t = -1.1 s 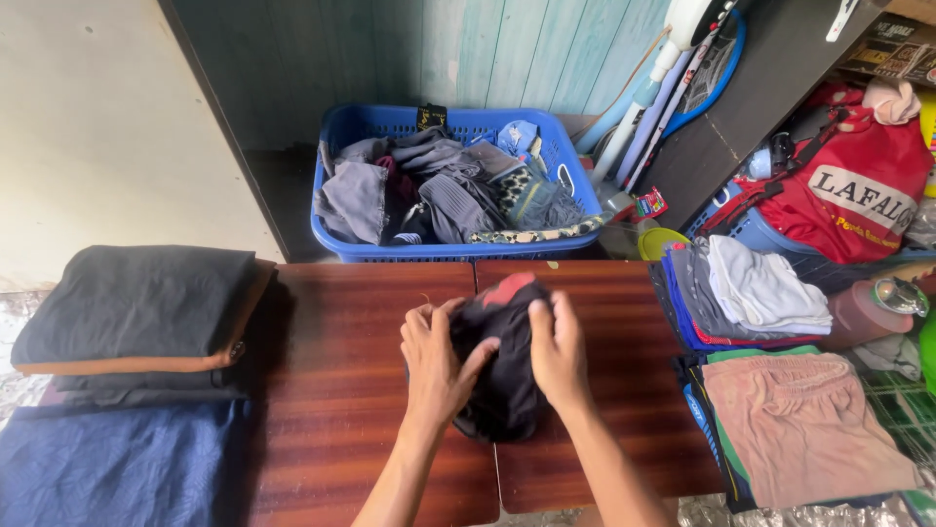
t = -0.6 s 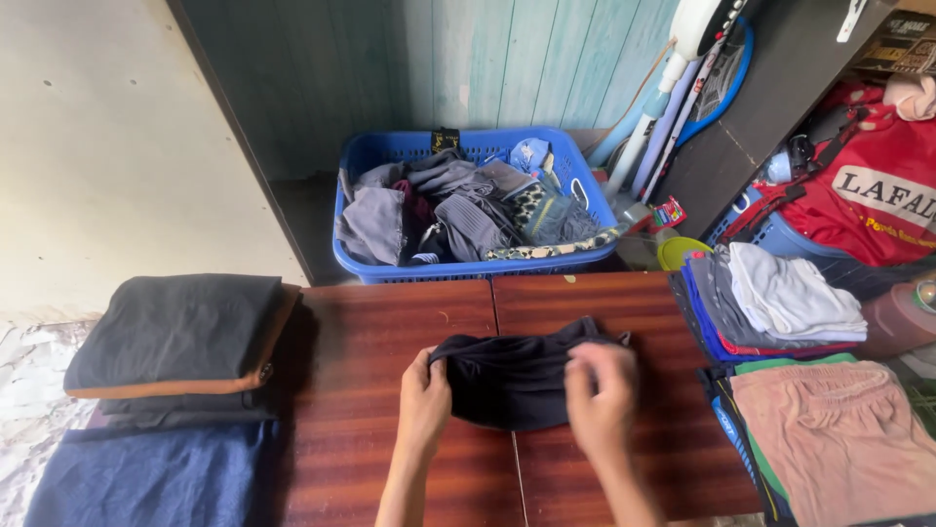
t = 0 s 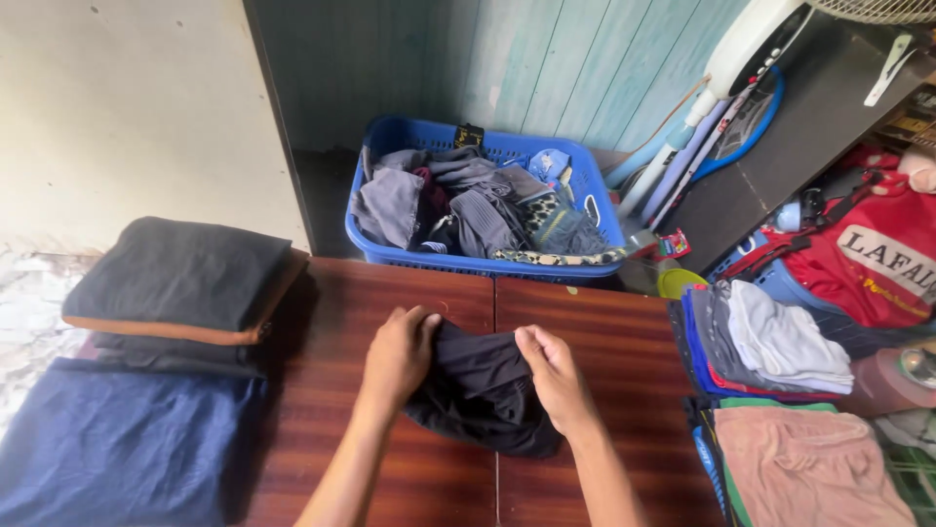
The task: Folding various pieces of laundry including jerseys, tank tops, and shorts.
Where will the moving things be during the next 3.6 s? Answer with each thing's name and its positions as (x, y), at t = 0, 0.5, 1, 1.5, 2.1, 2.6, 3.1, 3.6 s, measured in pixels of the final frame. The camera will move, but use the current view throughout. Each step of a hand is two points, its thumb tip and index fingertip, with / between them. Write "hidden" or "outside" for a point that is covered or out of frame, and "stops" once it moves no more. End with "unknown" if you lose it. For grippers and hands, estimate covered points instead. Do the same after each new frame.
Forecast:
black garment with red print: (481, 388) (495, 371) (423, 388) (467, 361) (489, 360) (482, 350) stops
left hand: (437, 317)/(433, 324) (433, 279)/(432, 280) (326, 303)/(324, 296) (402, 299)/(403, 294) (469, 342)/(451, 302) (484, 342)/(457, 288) stops
right hand: (518, 334)/(504, 345) (537, 344)/(543, 327) (499, 417)/(502, 393) (590, 338)/(590, 341) (545, 356)/(557, 332) (515, 348)/(536, 307) stops

